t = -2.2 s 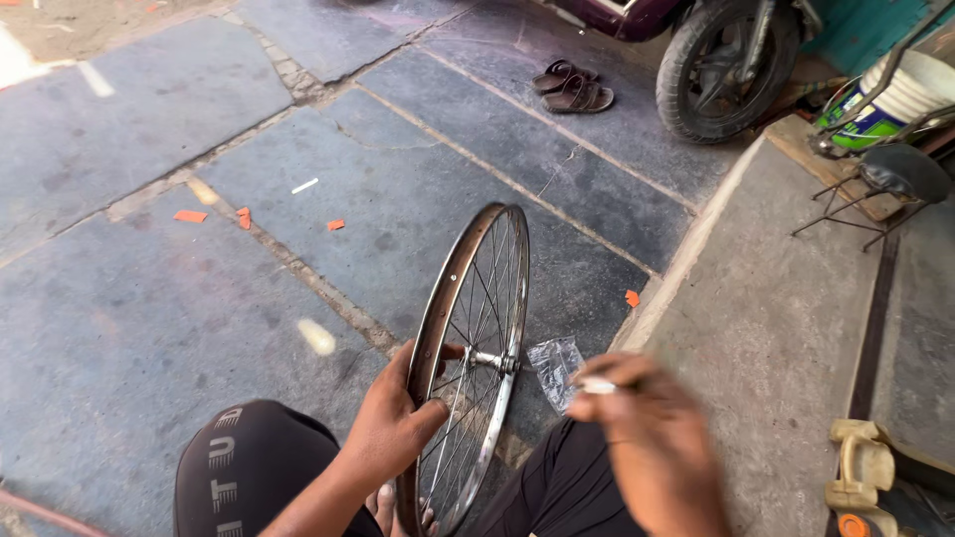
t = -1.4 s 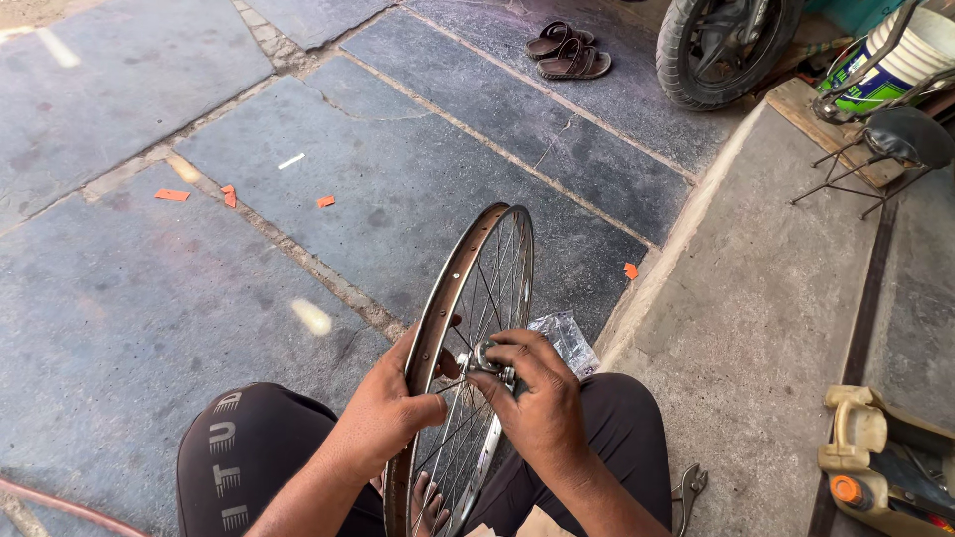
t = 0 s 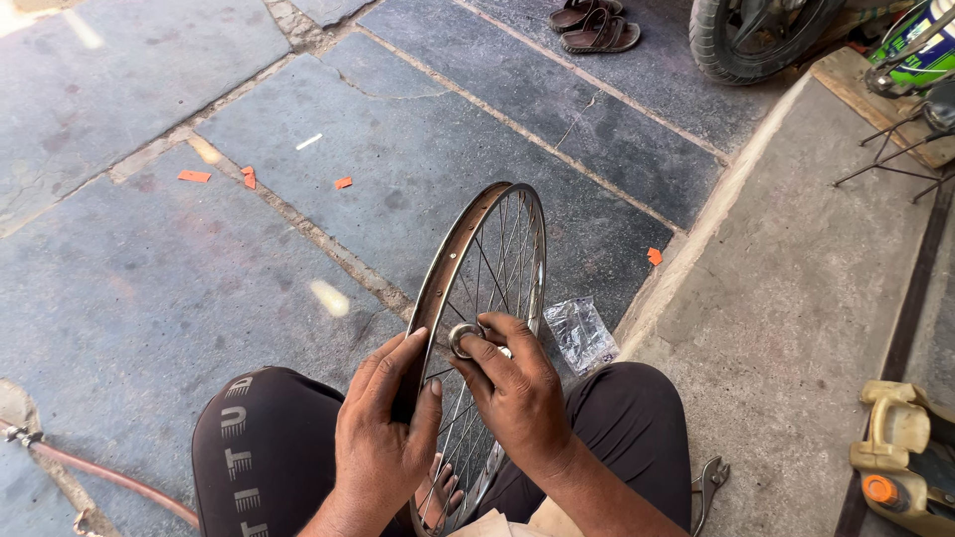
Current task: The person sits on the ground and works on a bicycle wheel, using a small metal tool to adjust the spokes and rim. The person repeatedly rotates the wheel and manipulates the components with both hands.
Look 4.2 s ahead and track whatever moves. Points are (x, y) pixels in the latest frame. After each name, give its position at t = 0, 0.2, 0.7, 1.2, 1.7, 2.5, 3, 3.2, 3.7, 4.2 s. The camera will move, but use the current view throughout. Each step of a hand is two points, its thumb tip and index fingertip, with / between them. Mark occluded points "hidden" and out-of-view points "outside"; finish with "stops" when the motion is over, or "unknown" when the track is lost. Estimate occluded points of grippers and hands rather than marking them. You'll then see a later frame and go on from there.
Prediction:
spoked metal bicycle wheel rim: (477, 355) (477, 356) (480, 355) (472, 355) (467, 361) (463, 366) (450, 361) (454, 359) (454, 360) (448, 351)
small round metal spoke key: (466, 340) (456, 341) (446, 340) (443, 345) (441, 351) (442, 357) (425, 322) (430, 322) (434, 338) (433, 347)
left hand: (434, 385)/(420, 337) (433, 384)/(419, 336) (431, 388)/(419, 335) (427, 383)/(414, 334) (421, 383)/(409, 334) (420, 414)/(416, 340) (403, 391)/(400, 309) (406, 393)/(402, 313) (410, 399)/(406, 318) (399, 393)/(395, 314)
right hand: (452, 362)/(462, 339) (453, 363)/(456, 340) (447, 353)/(441, 331) (433, 336)/(413, 325) (412, 342)/(432, 335) (439, 327)/(424, 334) (417, 342)/(433, 289) (425, 338)/(444, 311) (435, 343)/(432, 322) (407, 342)/(418, 330)

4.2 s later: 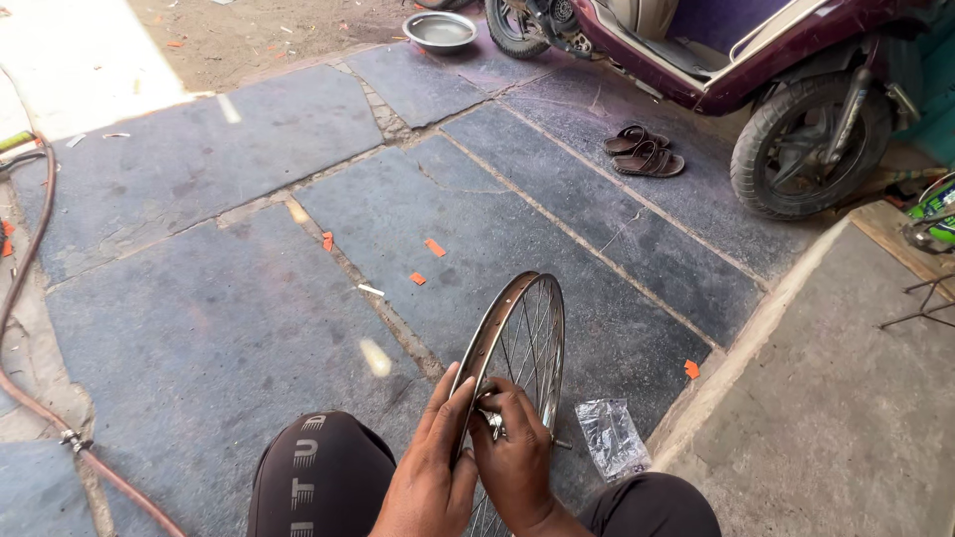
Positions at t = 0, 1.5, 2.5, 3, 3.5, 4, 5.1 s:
spoked metal bicycle wheel rim: (507, 427) (513, 437) (516, 431) (511, 444) (509, 447) (520, 459) (528, 435)
small round metal spoke key: (492, 421) (507, 441) (506, 423) (505, 436) (497, 431) (523, 482) (534, 430)
left hand: (459, 459)/(467, 384) (456, 518)/(469, 437) (467, 490)/(469, 404) (470, 533)/(466, 451) (462, 505)/(482, 407) (490, 518)/(509, 454) (483, 521)/(494, 438)
right hand: (469, 413)/(481, 402) (498, 431)/(505, 420) (476, 409)/(491, 403) (495, 454)/(501, 435) (489, 432)/(493, 412) (512, 486)/(517, 467) (510, 431)/(514, 409)

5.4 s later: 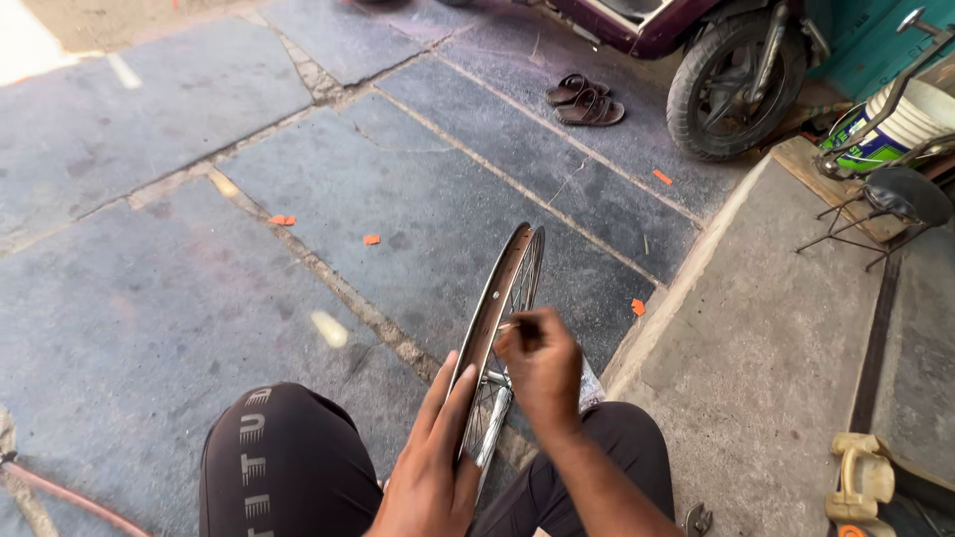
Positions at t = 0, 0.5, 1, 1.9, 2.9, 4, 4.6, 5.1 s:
spoked metal bicycle wheel rim: (492, 380) (488, 383) (482, 388) (475, 385) (475, 381) (482, 362) (489, 352) (483, 357)
small round metal spoke key: (509, 328) hidden hidden (466, 382) hidden hidden hidden (479, 347)
left hand: (455, 459)/(462, 372) (457, 435)/(468, 342) (454, 445)/(464, 352) (439, 444)/(452, 349) (438, 443)/(453, 350) (447, 419)/(453, 356) (454, 402)/(455, 348) (447, 413)/(458, 336)
right hand: (503, 327)/(508, 320) (488, 339)/(462, 332) (460, 357)/(477, 356) (467, 369)/(465, 358) (461, 368)/(461, 356) (464, 369)/(472, 353) (479, 342)/(465, 328) (453, 344)/(473, 341)

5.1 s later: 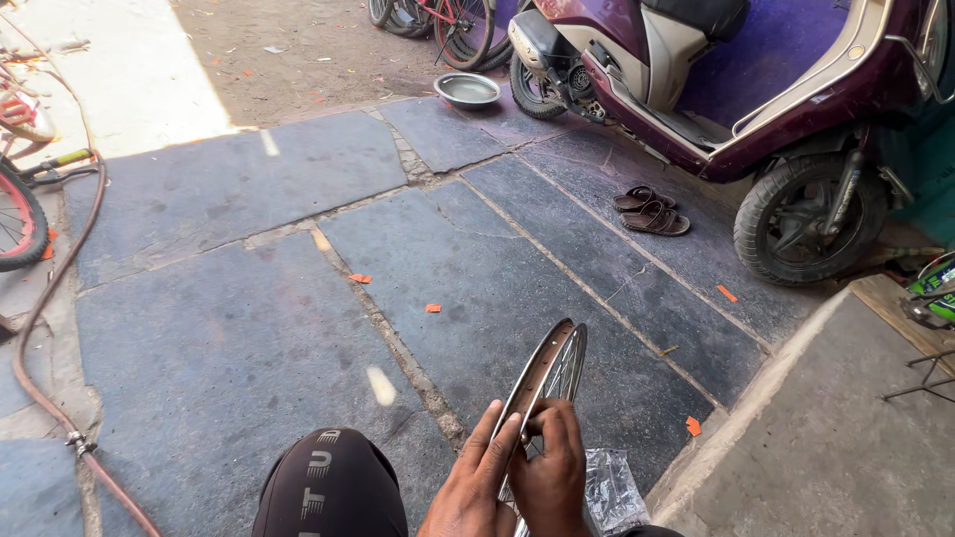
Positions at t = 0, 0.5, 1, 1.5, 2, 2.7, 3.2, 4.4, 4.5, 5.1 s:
spoked metal bicycle wheel rim: (534, 447) (541, 450) (537, 457) (537, 469) (536, 466) (522, 490) (530, 482) (530, 474) (531, 478) (546, 483)
small round metal spoke key: (531, 437) (533, 439) (522, 443) (531, 452) (530, 469) (512, 464) (521, 459) (536, 445) (533, 449) (537, 459)
left hand: (491, 498)/(514, 422) (487, 507)/(515, 423) (477, 511)/(511, 426) (488, 516)/(513, 435) (493, 508)/(495, 464) (485, 521)/(483, 418) (483, 520)/(499, 432) (512, 501)/(517, 423) (511, 501)/(517, 426) (513, 526)/(526, 440)
right hand: (508, 429)/(526, 430) (516, 427)/(535, 414) (525, 445)/(506, 428) (515, 436)/(534, 440) (529, 464)/(538, 456) (510, 458)/(501, 427) (497, 449)/(507, 434) (513, 423)/(534, 428) (509, 445)/(531, 437) (511, 443)/(514, 437)

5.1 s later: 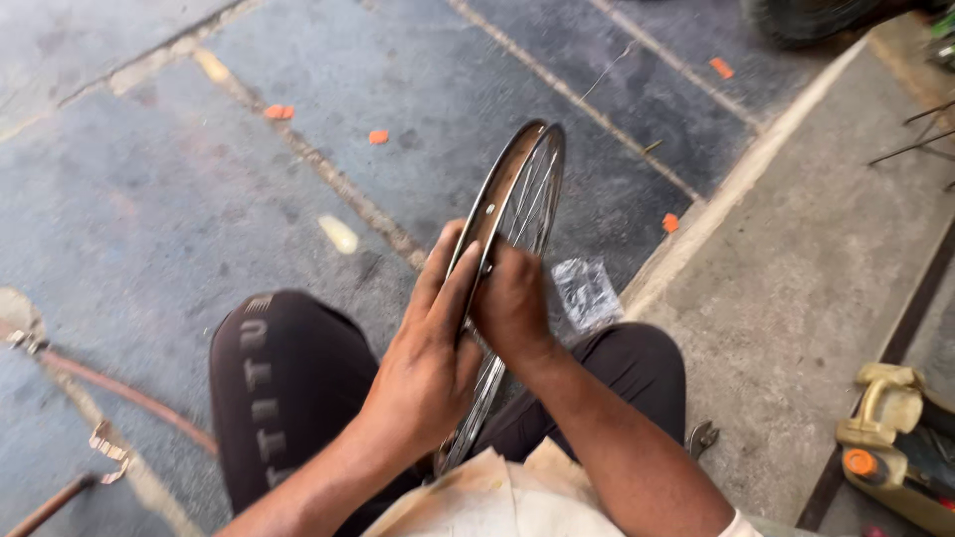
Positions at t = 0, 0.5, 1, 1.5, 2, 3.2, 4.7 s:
spoked metal bicycle wheel rim: (498, 291) (520, 283) (519, 279) (526, 288) (516, 287) (492, 285) (491, 295)
small round metal spoke key: (489, 267) (487, 248) (496, 238) (498, 272) (488, 259) (478, 283) (497, 236)
left hand: (460, 340)/(466, 247) (463, 327)/(472, 241) (466, 360)/(448, 291) (471, 340)/(481, 253) (460, 332)/(468, 237) (443, 364)/(423, 297) (459, 341)/(458, 258)
right hand: (458, 254)/(461, 248) (467, 261)/(482, 240) (498, 236)/(505, 223) (494, 252)/(483, 235) (463, 252)/(488, 250) (472, 300)/(485, 277) (494, 247)/(492, 230)

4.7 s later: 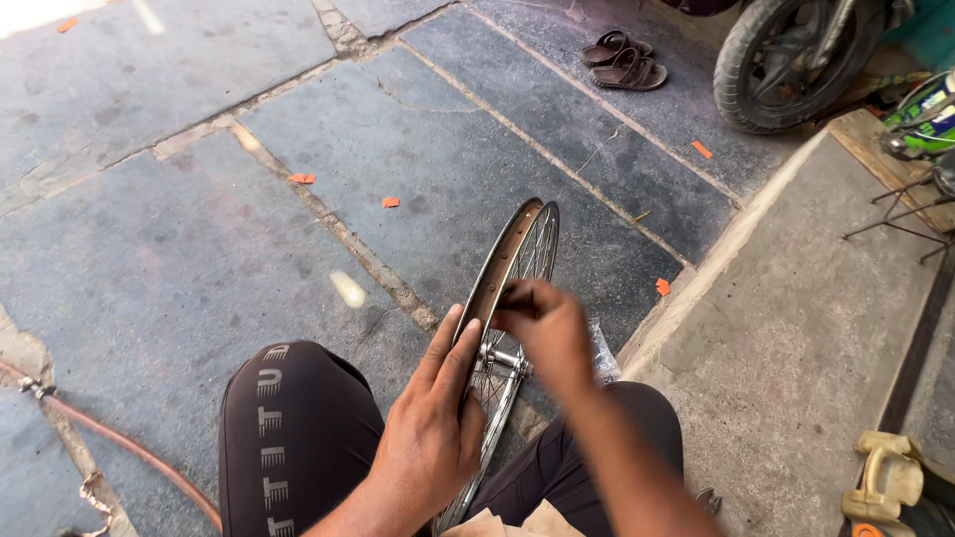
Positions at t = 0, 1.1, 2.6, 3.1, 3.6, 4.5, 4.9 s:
spoked metal bicycle wheel rim: (498, 358) (500, 355) (528, 344) (529, 355) (507, 335) (491, 309) (485, 311)
small round metal spoke key: (503, 303) (486, 339) hidden hidden (507, 336) (488, 316) hidden
left hand: (470, 402)/(470, 324) (457, 412)/(462, 344) (574, 254)/(532, 191) (563, 317)/(559, 244) (487, 358)/(489, 291) (458, 356)/(457, 298) (459, 358)/(455, 299)
right hand: (500, 312)/(498, 297) (478, 350)/(462, 328) (569, 224)/(566, 222) (565, 284)/(577, 278) (506, 314)/(498, 300) (472, 316)/(480, 291) (462, 332)/(454, 310)

